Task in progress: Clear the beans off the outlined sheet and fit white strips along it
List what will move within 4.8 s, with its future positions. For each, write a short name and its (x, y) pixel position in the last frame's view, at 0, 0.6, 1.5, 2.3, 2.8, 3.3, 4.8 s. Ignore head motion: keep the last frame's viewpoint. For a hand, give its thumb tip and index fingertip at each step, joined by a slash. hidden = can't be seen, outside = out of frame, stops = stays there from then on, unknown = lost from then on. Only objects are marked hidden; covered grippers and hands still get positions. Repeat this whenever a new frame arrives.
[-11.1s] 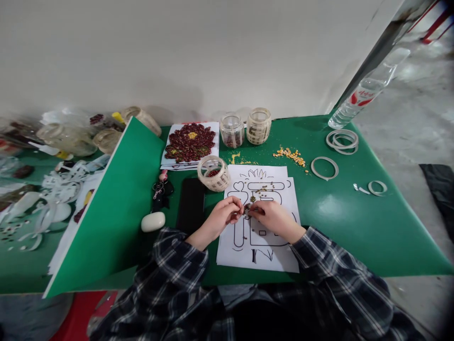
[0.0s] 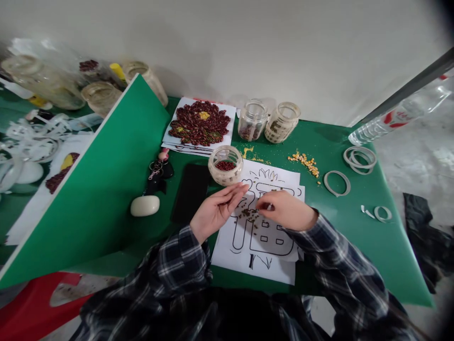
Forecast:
small handful of red beans: (221, 207) (224, 205) (224, 205) (219, 203) (212, 200) (202, 197) hidden
left hand: (232, 197)/(241, 183) (230, 193)/(241, 187) (230, 191)/(242, 191) (227, 196)/(239, 181) (240, 204)/(253, 201) (211, 181)/(220, 163) (265, 169)/(252, 132)
right hand: (261, 209)/(256, 211) (249, 211)/(246, 212) (256, 207)/(252, 206) (266, 201)/(263, 203) (233, 228)/(232, 227) (337, 213)/(326, 210) (328, 225)/(311, 221)

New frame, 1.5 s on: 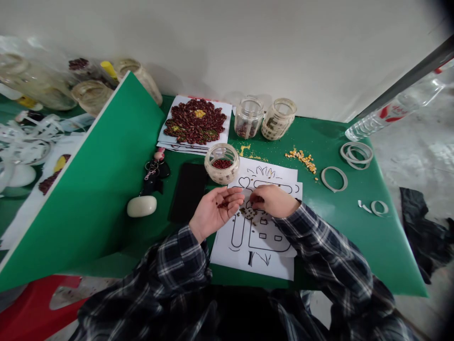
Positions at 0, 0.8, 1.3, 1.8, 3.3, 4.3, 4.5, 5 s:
small handful of red beans: (221, 204) (217, 202) (209, 199) (199, 196) hidden hidden hidden hidden
left hand: (227, 189)/(239, 189) (224, 194)/(237, 179) (238, 202)/(251, 199) (208, 180)/(216, 161) (261, 166)/(247, 129) (216, 224)/(224, 227) (233, 225)/(235, 225) (229, 254)/(230, 255)
right hand: (254, 204)/(250, 203) (264, 198)/(261, 200) (230, 226)/(229, 225) (332, 208)/(321, 205) (323, 220)/(307, 217) (291, 209)/(285, 207) (302, 213)/(299, 216) (287, 244)/(293, 256)

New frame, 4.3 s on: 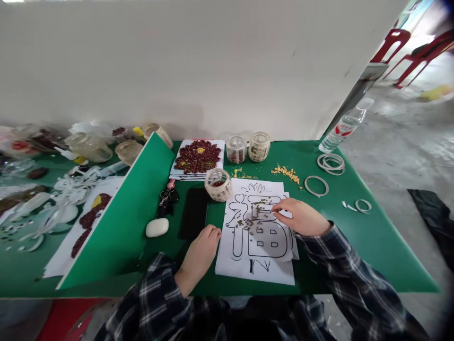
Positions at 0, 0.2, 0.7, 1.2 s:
left hand: (218, 236)/(225, 239) (232, 234)/(234, 235) (230, 258)/(231, 261) (262, 292)/(264, 301)
right hand: (276, 213)/(272, 212) (289, 216)/(289, 221) (282, 248)/(291, 260) (283, 248)/(293, 265)

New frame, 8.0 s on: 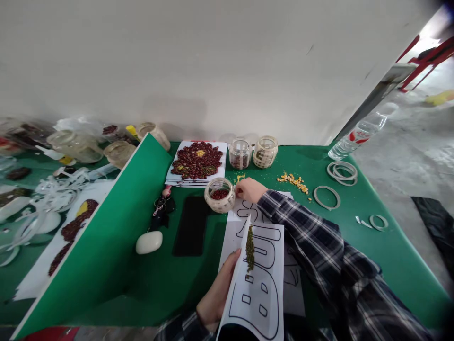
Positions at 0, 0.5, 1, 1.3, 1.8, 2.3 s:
left hand: (245, 251)/(251, 248) (242, 249)/(247, 254) (241, 249)/(244, 254) (241, 250)/(243, 256) (243, 255)/(247, 253) (244, 261)/(245, 250)
right hand: (239, 195)/(237, 196) (254, 232)/(250, 235) (246, 215)/(245, 213) (250, 213)/(249, 213) (268, 196)/(267, 198) (263, 194)/(264, 196)

